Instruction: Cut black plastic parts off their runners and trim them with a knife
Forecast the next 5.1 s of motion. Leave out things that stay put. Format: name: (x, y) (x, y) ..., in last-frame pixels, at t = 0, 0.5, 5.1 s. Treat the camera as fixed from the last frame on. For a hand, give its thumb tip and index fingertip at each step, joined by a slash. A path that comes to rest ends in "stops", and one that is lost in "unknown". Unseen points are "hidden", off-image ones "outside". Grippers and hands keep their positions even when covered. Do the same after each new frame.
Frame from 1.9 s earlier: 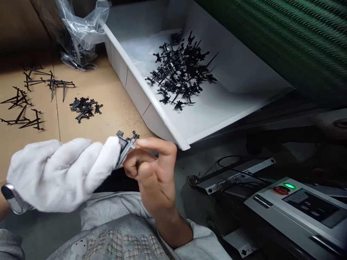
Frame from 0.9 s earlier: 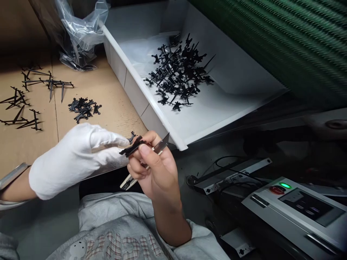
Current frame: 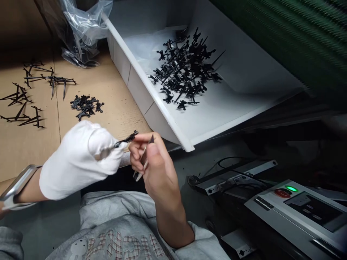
small black plastic part: (126, 139) (126, 145) (152, 163)
utility knife with cream handle: (144, 159) (138, 156) (161, 171)
left hand: (112, 136)/(99, 157) (109, 147)/(106, 156) unknown
right hand: (144, 138)/(132, 143) (134, 155)/(131, 139) (152, 172)/(164, 154)

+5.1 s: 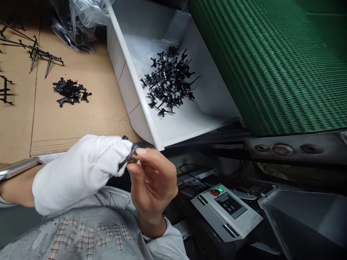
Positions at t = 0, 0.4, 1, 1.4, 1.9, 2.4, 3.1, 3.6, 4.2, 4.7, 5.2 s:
right hand: (127, 162)/(140, 144) (127, 167)/(141, 143) (130, 174)/(138, 149) (126, 173)/(142, 148) (121, 167)/(141, 143) (122, 172)/(143, 147) (118, 172)/(144, 150) (125, 171)/(140, 148) (119, 171)/(143, 148) (128, 170)/(141, 148) (107, 173)/(124, 142)

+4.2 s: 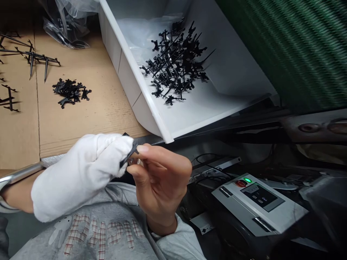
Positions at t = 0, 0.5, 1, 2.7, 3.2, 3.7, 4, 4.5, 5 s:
small black plastic part: (130, 151) (131, 150) (131, 143) (131, 149) (130, 149) (133, 150) (133, 150) (133, 149) (133, 147)
left hand: (129, 146)/(123, 165) (130, 142)/(123, 162) (124, 138)/(122, 161) (138, 150)/(116, 174) (133, 143)/(125, 163) (133, 138)/(125, 165) (139, 149)/(122, 178) (146, 149)/(121, 181) (140, 152)/(111, 173)
right hand: (121, 170)/(141, 141) (130, 167)/(139, 142) (107, 173)/(124, 138) (106, 174)/(125, 143) (108, 175)/(119, 153) (89, 169)/(107, 149) (109, 178)/(125, 153) (117, 176)/(122, 156) (120, 173)/(125, 162)

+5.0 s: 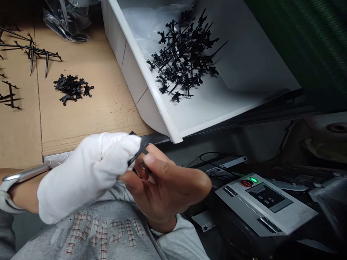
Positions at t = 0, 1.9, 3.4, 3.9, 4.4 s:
utility knife with cream handle: (144, 168) (160, 158) (154, 157) (156, 147) (155, 149)
right hand: (125, 177)/(131, 166) (170, 158)/(184, 147) (138, 165)/(155, 137) (148, 154)/(155, 132) (147, 153)/(154, 135)

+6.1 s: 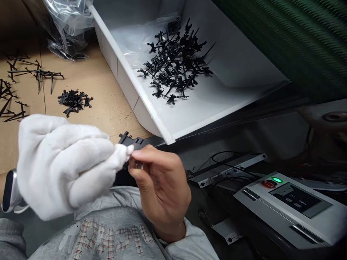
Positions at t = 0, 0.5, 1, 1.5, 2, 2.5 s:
small black plastic part: (132, 142) (57, 100) (65, 106) (65, 106) hidden hidden
utility knife with cream handle: (138, 164) (133, 148) (137, 148) (140, 147) (133, 152) (132, 152)
bunch of bare black plastic runners: (25, 84) (25, 84) (25, 84) (18, 98) (30, 85) (31, 75)
left hand: (99, 163)/(126, 158) (52, 93)/(51, 102) unknown
right hand: (126, 170)/(128, 154) (128, 148)/(126, 141) (135, 148)/(131, 144) (136, 150)/(134, 144) (133, 150)/(130, 144) (129, 152)/(125, 146)

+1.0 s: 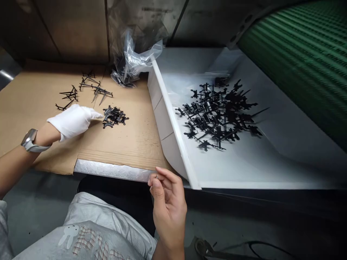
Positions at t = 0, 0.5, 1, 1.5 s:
utility knife with cream handle: (156, 177) (158, 178) (150, 179) (149, 179)
bunch of bare black plastic runners: (83, 90) (78, 98) (87, 91) (90, 85)
right hand: (154, 176)/(152, 170) (153, 179)/(152, 171) (152, 177)/(149, 170) (146, 178)/(143, 169)

